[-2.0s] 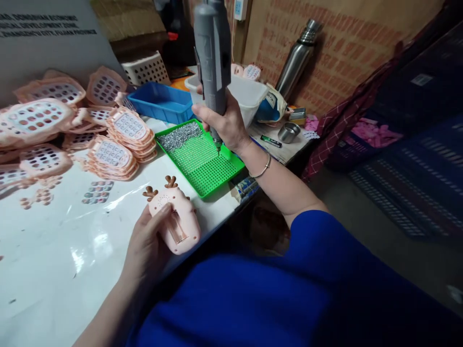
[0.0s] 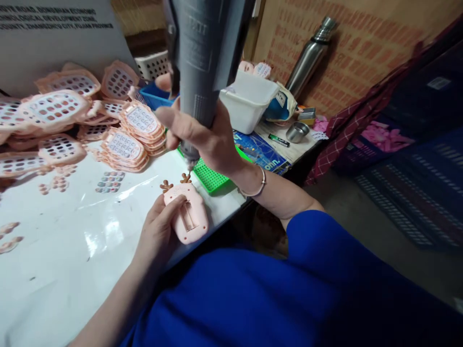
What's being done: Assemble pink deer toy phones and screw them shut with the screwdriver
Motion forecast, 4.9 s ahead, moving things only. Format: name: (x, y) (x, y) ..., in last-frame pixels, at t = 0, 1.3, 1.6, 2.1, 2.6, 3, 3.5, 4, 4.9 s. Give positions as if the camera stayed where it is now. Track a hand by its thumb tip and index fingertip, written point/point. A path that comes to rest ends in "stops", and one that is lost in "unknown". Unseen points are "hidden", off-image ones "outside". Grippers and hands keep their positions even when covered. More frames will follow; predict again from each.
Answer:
pink deer toy phone with brown antlers: (186, 212) (184, 212) (184, 214) (185, 215) (194, 236) (160, 203) (155, 204) (161, 205) (161, 201)
gray electric screwdriver: (203, 58) (203, 66) (184, 77) (194, 68) (198, 84) (196, 88) (174, 88) (188, 87) (198, 86)
left hand: (192, 194)/(185, 192) (192, 196)/(181, 190) (192, 196)/(181, 191) (197, 201)/(184, 194) (197, 238)/(201, 228) (176, 209)/(168, 196) (169, 202)/(163, 191) (174, 203)/(165, 198) (171, 200)/(163, 191)
right hand: (140, 106)/(137, 93) (132, 98)/(134, 95) (118, 138)/(145, 125) (138, 135)/(151, 117) (158, 103)/(174, 110) (154, 109)/(174, 111) (104, 159)/(120, 137) unknown

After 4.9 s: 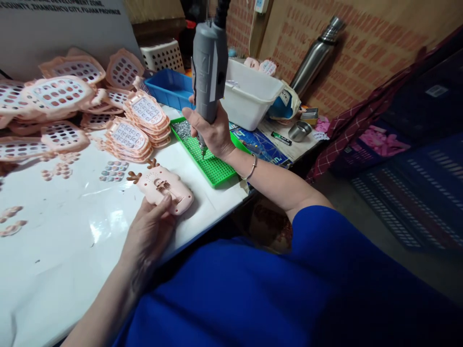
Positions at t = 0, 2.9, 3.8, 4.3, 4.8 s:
pink deer toy phone with brown antlers: (166, 191) (14, 332) outside outside outside
left hand: (176, 190)/(168, 181) outside outside outside outside
right hand: (167, 99)/(184, 104) (65, 260)/(98, 224) (116, 260)/(112, 259) (111, 259)/(107, 265) (108, 263)/(103, 270)

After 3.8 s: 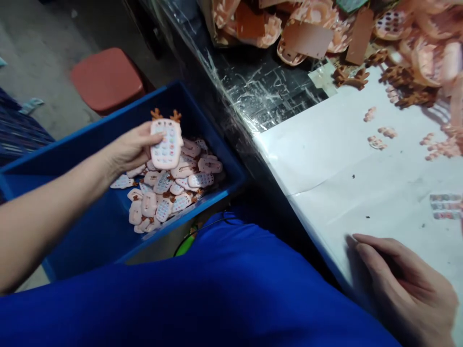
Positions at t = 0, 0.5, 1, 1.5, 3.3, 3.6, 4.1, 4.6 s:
pink deer toy phone with brown antlers: (166, 143) (178, 158) (176, 162) (148, 168) hidden hidden hidden hidden
left hand: (164, 135)/(174, 121) (168, 141)/(180, 141) (180, 155)/(178, 151) (165, 161)/(159, 152) (175, 162)/(169, 154) (221, 168)/(220, 160) (199, 178)/(198, 170) (182, 181)/(179, 172)
right hand: (349, 247)/(348, 241) (353, 245)/(345, 240) (352, 244)/(345, 241) (352, 243)/(346, 241) (352, 242)/(345, 239) (357, 243)/(346, 241) stops

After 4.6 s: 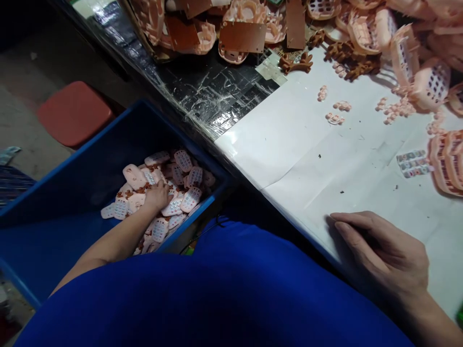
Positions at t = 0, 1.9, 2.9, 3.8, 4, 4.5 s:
pink toy phone back shell: hidden hidden hidden (395, 284) (385, 278) (359, 238)
small round wired speaker: hidden hidden hidden (357, 207) (339, 196) (432, 266)
left hand: (171, 196)/(167, 188) (143, 163)/(147, 175) (240, 58)/(229, 71) (351, 275)/(343, 279) (344, 262)/(334, 268) (326, 212)/(336, 224)
right hand: (335, 221)/(327, 222) (340, 220)/(325, 223) (365, 259)/(339, 252) (396, 213)/(372, 203) (338, 195)/(323, 186) (447, 274)/(397, 248)

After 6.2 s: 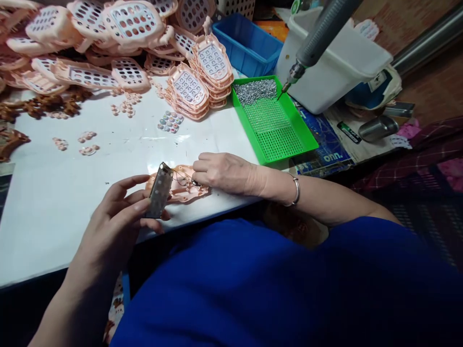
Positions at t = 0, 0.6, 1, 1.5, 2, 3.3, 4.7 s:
pink toy phone back shell: (181, 184) (171, 193) (188, 184) (189, 182) (182, 177) (180, 181) (182, 182)
green and brown circuit board: (160, 191) (172, 185) (210, 152) (221, 157) (220, 200) (205, 165) (191, 169)
left hand: (155, 196)/(149, 179) (150, 184)/(147, 166) (202, 175)/(178, 158) (198, 178)/(200, 179) (192, 185)/(196, 190) (190, 204)/(207, 186) (190, 205)/(202, 188)
right hand: (195, 175)/(202, 180) (177, 185)/(175, 178) (201, 158)/(214, 160) (213, 164)/(224, 162) (224, 193)/(218, 194) (210, 167)/(199, 145) (192, 166)/(168, 153)

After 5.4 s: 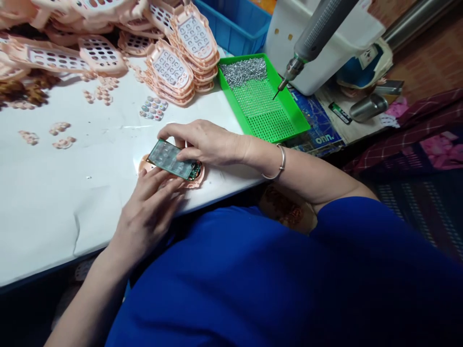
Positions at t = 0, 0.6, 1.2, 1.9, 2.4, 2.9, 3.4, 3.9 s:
gray electric screwdriver: (320, 31) (320, 31) (320, 31) (320, 31) (320, 31) (320, 31) outside outside
pink toy phone back shell: (171, 172) (170, 180) (166, 184) (165, 184) (159, 176) (195, 171) (222, 160) (224, 159)
green and brown circuit board: (174, 160) (174, 174) (175, 176) (173, 177) (163, 172) (189, 171) (216, 159) (218, 158)
left hand: (177, 195)/(189, 181) (168, 192)/(131, 150) (174, 194)/(102, 151) (174, 193)/(105, 150) (183, 190)/(187, 179) (189, 190)/(197, 179) (218, 171)/(225, 170) (223, 167)/(224, 170)
right hand: (176, 154)/(157, 141) (168, 159)/(161, 161) (178, 186)/(165, 170) (177, 187)/(170, 173) (177, 181)/(162, 167) outside outside/(255, 10) (236, 29)/(239, 37)

